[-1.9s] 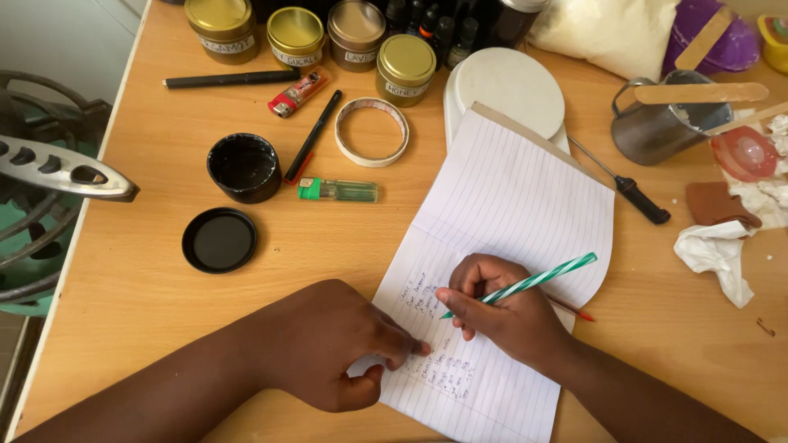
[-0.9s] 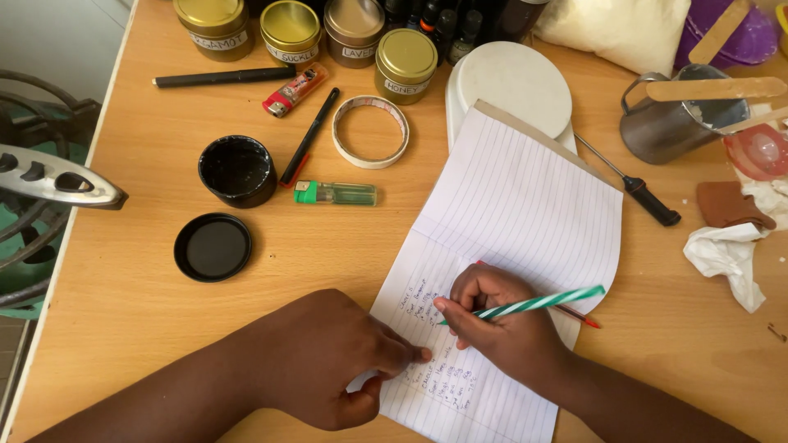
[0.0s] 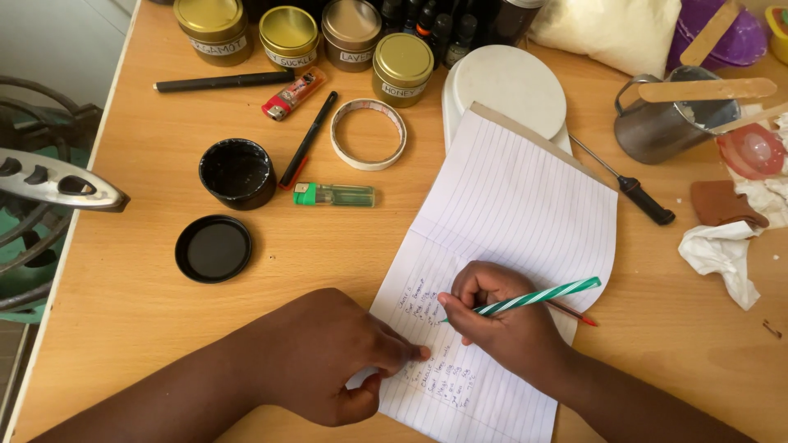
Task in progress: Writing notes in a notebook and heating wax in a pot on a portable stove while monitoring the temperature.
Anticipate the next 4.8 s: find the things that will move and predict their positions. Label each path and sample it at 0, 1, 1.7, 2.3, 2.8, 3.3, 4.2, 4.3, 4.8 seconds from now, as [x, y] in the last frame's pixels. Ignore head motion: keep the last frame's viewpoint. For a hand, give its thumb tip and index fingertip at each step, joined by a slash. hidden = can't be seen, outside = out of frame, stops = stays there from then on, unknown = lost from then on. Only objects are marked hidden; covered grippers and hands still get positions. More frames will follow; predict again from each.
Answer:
green and white striped pen: [522, 300] [524, 299] [527, 298] [527, 296] [532, 297] [530, 294] [486, 340] [484, 379] outside
red-covered lined notebook: [495, 261] [495, 260] [495, 257] [495, 255] [496, 253] [497, 251] [500, 295] stops
left hand: [363, 390]/[403, 378] [362, 391]/[395, 383] [362, 389]/[396, 381] [362, 389]/[384, 382] [363, 389]/[409, 376] [362, 390]/[376, 382] [375, 309]/[369, 308] [380, 313]/[376, 305] [385, 314]/[388, 303]
right hand: [441, 299]/[472, 315] [443, 295]/[475, 313] [446, 289]/[475, 309] [447, 288]/[477, 307] [449, 286]/[477, 305] [454, 282]/[483, 303] [595, 289]/[617, 300] [608, 317]/[618, 323] [525, 442]/[533, 426]

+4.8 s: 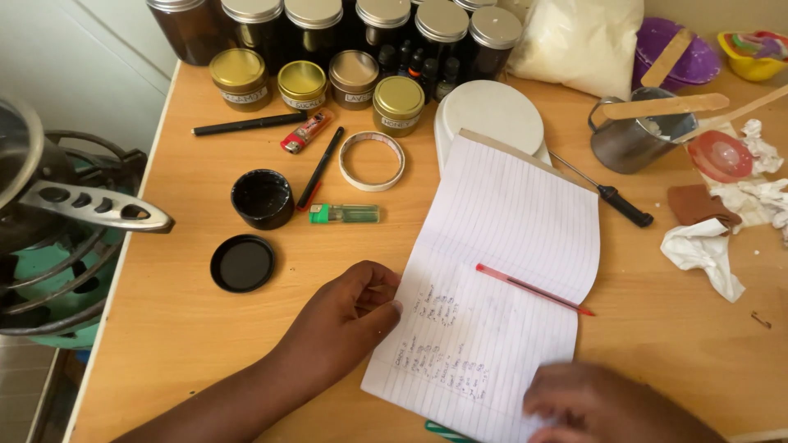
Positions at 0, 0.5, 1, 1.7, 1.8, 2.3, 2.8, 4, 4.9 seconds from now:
green and white striped pen: [448, 432] [445, 442] [525, 359] [512, 283] [512, 283] hidden hidden hidden hidden
red-covered lined notebook: [496, 285] [496, 285] [496, 285] [501, 281] [502, 281] [500, 330] [481, 353] [516, 138] [509, 134]
left hand: [395, 306]/[397, 298] [397, 303]/[399, 292] [394, 304]/[397, 294] [375, 287]/[381, 276] [378, 289]/[384, 278] [362, 268]/[378, 268] [395, 296]/[404, 283] [374, 273]/[383, 270] [323, 208]/[277, 207]
right hand: [529, 421]/[537, 410] outside [535, 396]/[522, 387] [546, 269]/[624, 206] [553, 266]/[628, 212] [683, 245]/[640, 248] [541, 356]/[542, 319] [613, 166]/[580, 173] [631, 171]/[637, 155]

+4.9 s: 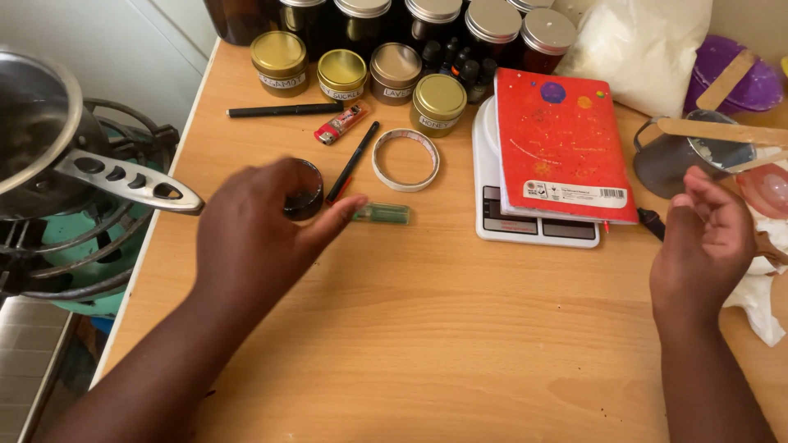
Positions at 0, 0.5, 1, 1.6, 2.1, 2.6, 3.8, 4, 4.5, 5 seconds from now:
open black tin: [302, 190] [336, 184] [428, 251] [447, 241] [423, 254] [415, 242] [283, 152] stops
black tin lid: [267, 251] [267, 251] [267, 251] [372, 252] [392, 269] [393, 269] [292, 181] stops
steel saucepan: [31, 129] [31, 129] [31, 129] [31, 129] [31, 129] [31, 129] [31, 129] [31, 129] outside outside
left hand: [358, 207]/[311, 201] [355, 223]/[307, 127] [409, 326]/[379, 191] [366, 292]/[361, 186] [419, 305]/[377, 172] [420, 289]/[361, 166] [83, 95]/[5, 107] [2, 112]/[32, 163] [78, 138]/[81, 144] [92, 134]/[95, 134]
right hand: [680, 198]/[688, 182] [635, 223]/[643, 207] [420, 296]/[445, 222] [437, 283]/[469, 209] [426, 300]/[439, 220] [429, 299]/[438, 207] [423, 282]/[421, 217] [378, 273]/[369, 220] [137, 221]/[135, 171] [129, 190]/[130, 184]

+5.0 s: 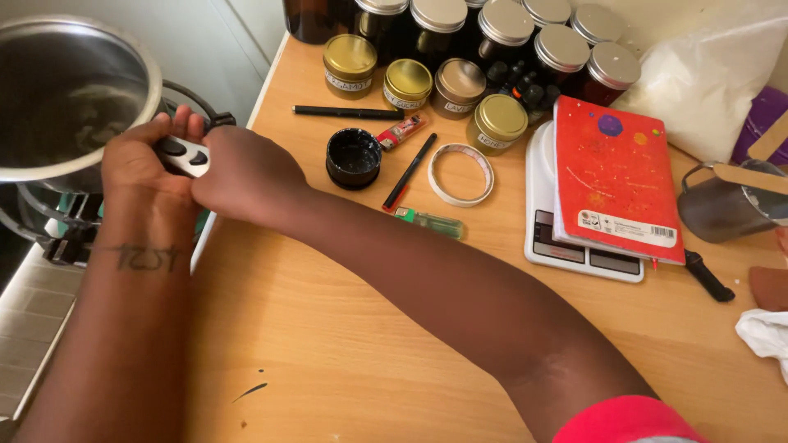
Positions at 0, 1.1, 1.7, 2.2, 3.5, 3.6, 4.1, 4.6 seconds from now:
steel saucepan: [64, 101] [539, 275] [509, 260] [471, 236] [462, 236] stops
green lighter: [430, 223] [430, 223] [339, 184] [278, 189] [112, 161] [105, 139] [80, 135] [89, 140]
left hand: [169, 119]/[169, 119] [402, 215]/[433, 190] [345, 204]/[352, 188] [290, 173]/[304, 160] [174, 237]/[177, 251] [178, 236]/[177, 247] [182, 246]/[172, 244] [189, 236]/[172, 233]
right hand: [211, 180]/[207, 174] outside/[684, 401] [685, 392]/[665, 355] [633, 314]/[619, 282] [110, 178]/[138, 184] [110, 155]/[132, 159] [104, 166]/[101, 154] [107, 157]/[132, 181]

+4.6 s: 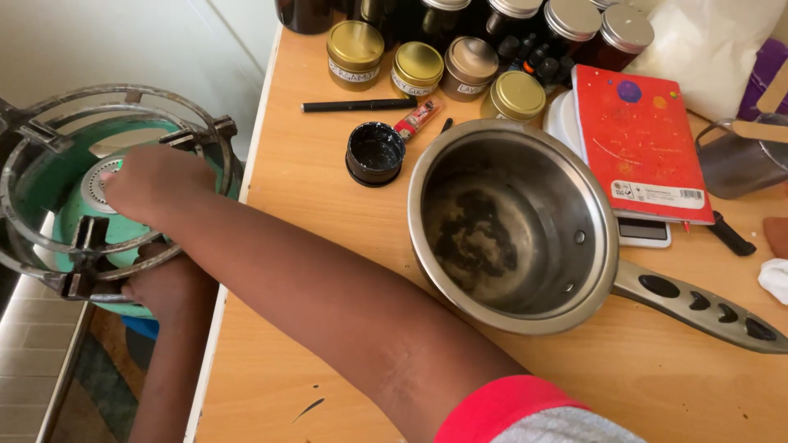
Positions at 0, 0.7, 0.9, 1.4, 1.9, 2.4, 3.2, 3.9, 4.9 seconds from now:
steel saucepan: [512, 225] [512, 225] [512, 225] [512, 225] [512, 225] [512, 225] [512, 225] [529, 223] [168, 134]
green lighter: [91, 162] [121, 172] [132, 175] [136, 219] [140, 262] [145, 307] [611, 321] [650, 295] [650, 295]
left hand: [200, 250]/[181, 248] [191, 248]/[176, 255] [189, 249]/[182, 261] [176, 253]/[179, 271] [182, 252]/[181, 270] [189, 252]/[178, 263] [41, 285]/[72, 277] [393, 223]/[398, 178] unknown
right hand: [111, 178]/[140, 201] [103, 99]/[132, 179] [132, 168]/[154, 217] [118, 151]/[133, 180] [116, 120]/[146, 185] [226, 327]/[213, 304] [598, 343]/[576, 309] [668, 329]/[667, 287] [440, 168]/[434, 156]

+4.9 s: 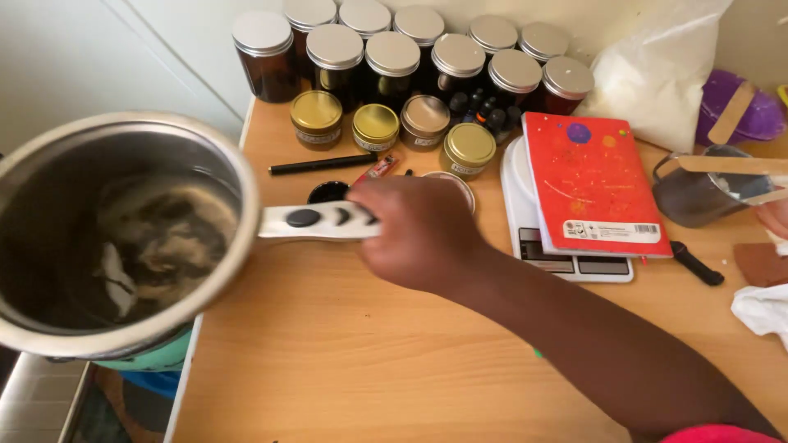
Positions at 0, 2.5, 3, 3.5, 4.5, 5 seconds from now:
steel saucepan: [113, 234] [48, 192] [55, 205] [49, 205] [34, 202] [42, 208]
right hand: [379, 230]/[372, 220] [271, 180]/[236, 161] [399, 189]/[392, 157] [269, 190]/[245, 176] [233, 230]/[199, 195] [233, 250]/[204, 209]

